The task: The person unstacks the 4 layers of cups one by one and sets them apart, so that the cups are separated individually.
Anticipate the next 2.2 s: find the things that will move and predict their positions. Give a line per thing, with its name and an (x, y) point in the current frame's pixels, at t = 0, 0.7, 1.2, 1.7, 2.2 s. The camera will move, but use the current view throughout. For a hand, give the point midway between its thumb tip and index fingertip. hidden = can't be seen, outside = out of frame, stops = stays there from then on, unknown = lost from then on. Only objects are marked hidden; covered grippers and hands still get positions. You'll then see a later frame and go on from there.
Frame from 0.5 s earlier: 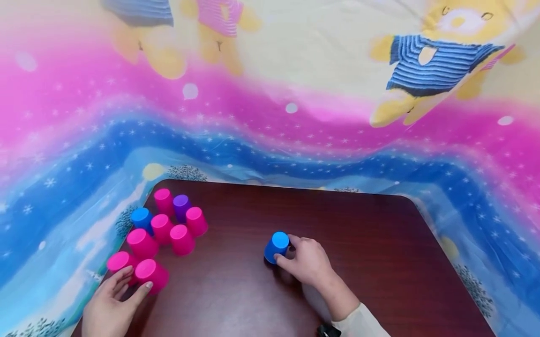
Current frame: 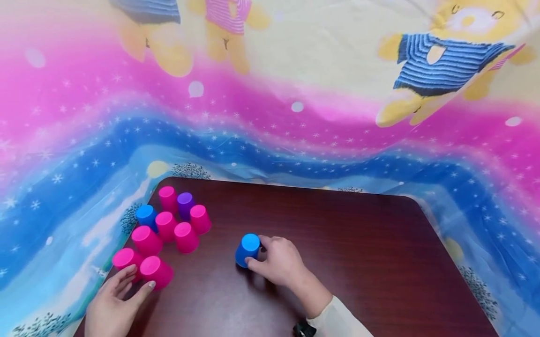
blue plastic cup: (248, 250) (202, 260) (189, 262) (185, 262) hidden
right hand: (253, 253) (208, 267) (194, 267) (191, 267) unknown

